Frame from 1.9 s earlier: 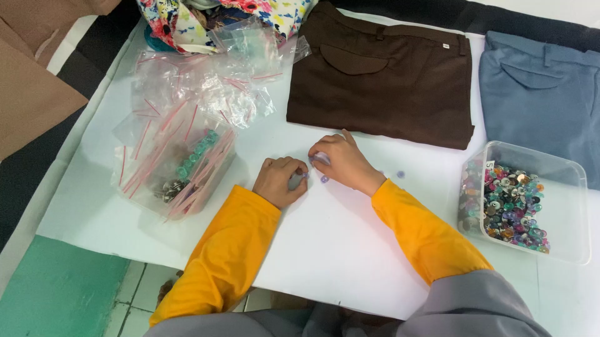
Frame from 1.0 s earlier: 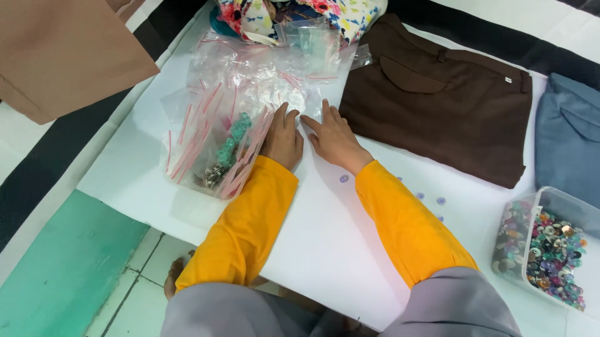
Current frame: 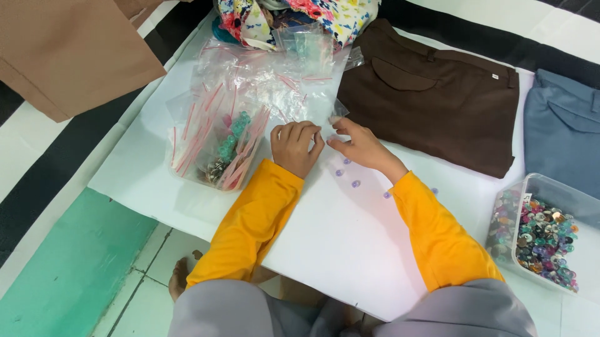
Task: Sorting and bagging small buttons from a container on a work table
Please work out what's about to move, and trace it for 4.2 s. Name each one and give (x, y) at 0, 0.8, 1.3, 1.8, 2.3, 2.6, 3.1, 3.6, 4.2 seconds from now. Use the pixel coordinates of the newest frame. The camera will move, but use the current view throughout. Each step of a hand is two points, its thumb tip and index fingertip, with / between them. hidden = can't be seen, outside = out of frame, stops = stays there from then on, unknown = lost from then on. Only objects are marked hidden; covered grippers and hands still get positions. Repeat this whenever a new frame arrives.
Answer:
small clear zip bag: (335, 120) (395, 136) (378, 164) (376, 171) (373, 162) (372, 164) (372, 160) (373, 161) (383, 168)
left hand: (316, 134)/(317, 129) (372, 161)/(380, 157) (379, 171)/(383, 156) (379, 183)/(384, 149) (385, 177)/(381, 138) (385, 180)/(382, 139) (384, 176)/(378, 137) (384, 180)/(378, 141) (386, 185)/(390, 158)
right hand: (328, 143)/(330, 125) (403, 151)/(390, 154) (383, 160)/(381, 164) (388, 164)/(386, 172) (383, 157)/(384, 162) (382, 156)/(380, 163) (388, 164)/(378, 158) (388, 165)/(384, 168) (377, 178)/(383, 168)

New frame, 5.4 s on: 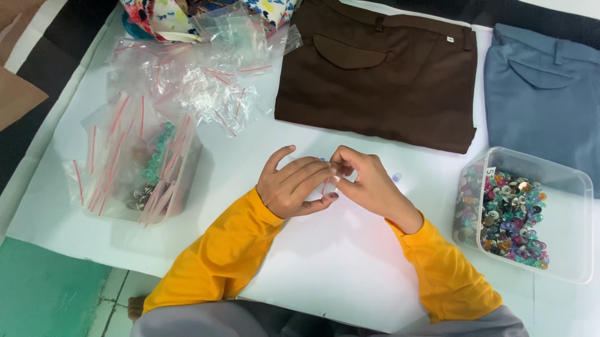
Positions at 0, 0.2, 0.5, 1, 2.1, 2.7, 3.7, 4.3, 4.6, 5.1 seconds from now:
small clear zip bag: (327, 182) (327, 183) (287, 140) (270, 125) (308, 188) (308, 190) (275, 138) (331, 176) (329, 176) (306, 145)
purple button: hidden hidden (291, 177) hidden (307, 195) (306, 201) (284, 161) hidden hidden hidden
purple button: hidden hidden hidden (321, 163) hidden hidden hidden (366, 146) hidden hidden
left hand: (335, 191)/(334, 170) (335, 189)/(335, 170) (297, 148)/(281, 123) (286, 140)/(264, 108) (301, 173)/(331, 176) (304, 178)/(336, 176) (249, 120)/(288, 111) (323, 157)/(357, 164) (318, 158)/(353, 164) (281, 123)/(327, 126)
right hand: (330, 176)/(335, 174) (330, 172)/(335, 176) (333, 156)/(319, 159) (294, 189)/(288, 184) (324, 179)/(318, 174) (322, 199)/(316, 190) (315, 186)/(310, 183) (359, 155)/(363, 142) (352, 161)/(347, 152) (358, 172)/(352, 153)

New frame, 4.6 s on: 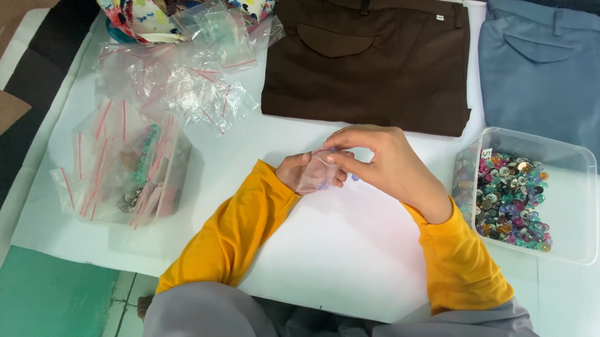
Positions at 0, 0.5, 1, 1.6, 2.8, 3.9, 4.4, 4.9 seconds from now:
small clear zip bag: (318, 172) (293, 142) (284, 131) (315, 177) (308, 152) (300, 140) (314, 158) (323, 173)
purple button: (336, 183) (336, 183) (332, 173) (321, 157) hidden hidden hidden hidden
purple button: (363, 168) (363, 168) hidden hidden (347, 168) hidden hidden hidden
left hand: (304, 154)/(342, 158) (266, 121)/(313, 121) (257, 112)/(296, 104) (306, 161)/(338, 163) (290, 129)/(328, 129) (277, 118)/(318, 117) (300, 131)/(338, 137) (317, 153)/(348, 157)
right hand: (331, 157)/(326, 149) (344, 167)/(338, 147) (332, 180)/(332, 179) (326, 165)/(309, 148) (345, 175)/(345, 168) (384, 192)/(382, 163) (359, 160)/(356, 154) (334, 151)/(328, 150)

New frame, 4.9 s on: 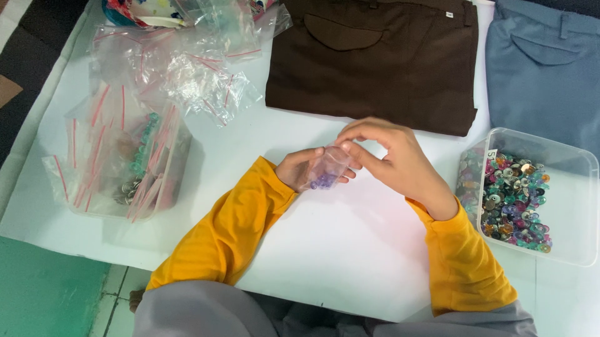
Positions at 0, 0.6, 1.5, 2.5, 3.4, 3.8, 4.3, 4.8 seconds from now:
small clear zip bag: (327, 168) (313, 144) (355, 146) (353, 146) (358, 148) (354, 155) (362, 153) (361, 151)
left hand: (322, 148)/(353, 153) (287, 120)/(330, 121) (359, 173)/(357, 152) (353, 176)/(350, 170) (357, 180)/(350, 169) (354, 174)/(352, 169) (352, 169)/(348, 167) (354, 164)/(347, 163)
right hand: (344, 145)/(337, 144) (321, 167)/(319, 176) (366, 158)/(367, 163) (369, 160)/(365, 158) (366, 167)/(364, 161) (357, 179)/(359, 164) (361, 175)/(364, 167) (371, 165)/(365, 159)

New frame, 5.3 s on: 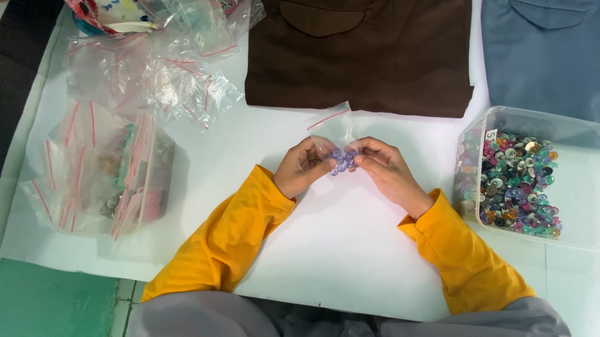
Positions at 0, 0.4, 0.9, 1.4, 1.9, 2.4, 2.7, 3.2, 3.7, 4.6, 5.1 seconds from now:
small clear zip bag: (336, 140) (340, 143) (340, 141) (343, 146) (350, 157) (353, 157) (353, 157) (351, 151) (355, 150) (359, 152) (350, 149)
left hand: (337, 163)/(335, 149) (342, 174)/(338, 154) (337, 170)/(336, 152) (341, 170)/(338, 154) (346, 184)/(340, 152) (342, 179)/(340, 159) (341, 174)/(337, 155) (339, 171)/(338, 154) (342, 172)/(339, 150) (339, 166)/(339, 157) (334, 160)/(336, 157)
right hand: (355, 158)/(349, 152) (351, 162)/(348, 158) (351, 160)/(347, 156) (345, 167)/(345, 156) (350, 166)/(349, 155) (348, 168)/(344, 156) (349, 166)/(348, 154) (351, 163)/(354, 144) (350, 166)/(351, 149) (349, 155)/(344, 153) (349, 159)/(351, 154)

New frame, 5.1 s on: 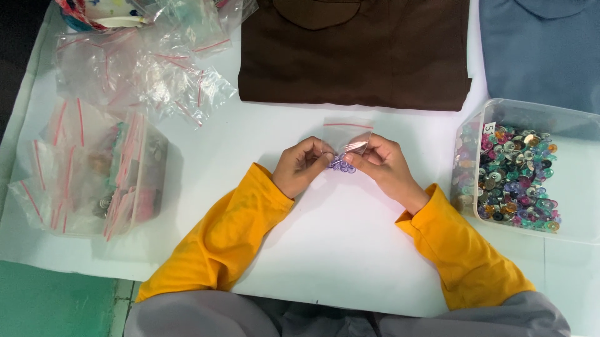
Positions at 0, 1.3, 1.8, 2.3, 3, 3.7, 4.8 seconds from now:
small clear zip bag: (347, 146) (349, 138) (350, 136) (349, 137) (338, 145) (339, 143) (343, 162)
left hand: (331, 156)/(333, 154) (336, 166)/(335, 152) (330, 157)/(336, 145) (336, 161)/(338, 157) (328, 171)/(328, 164) stops

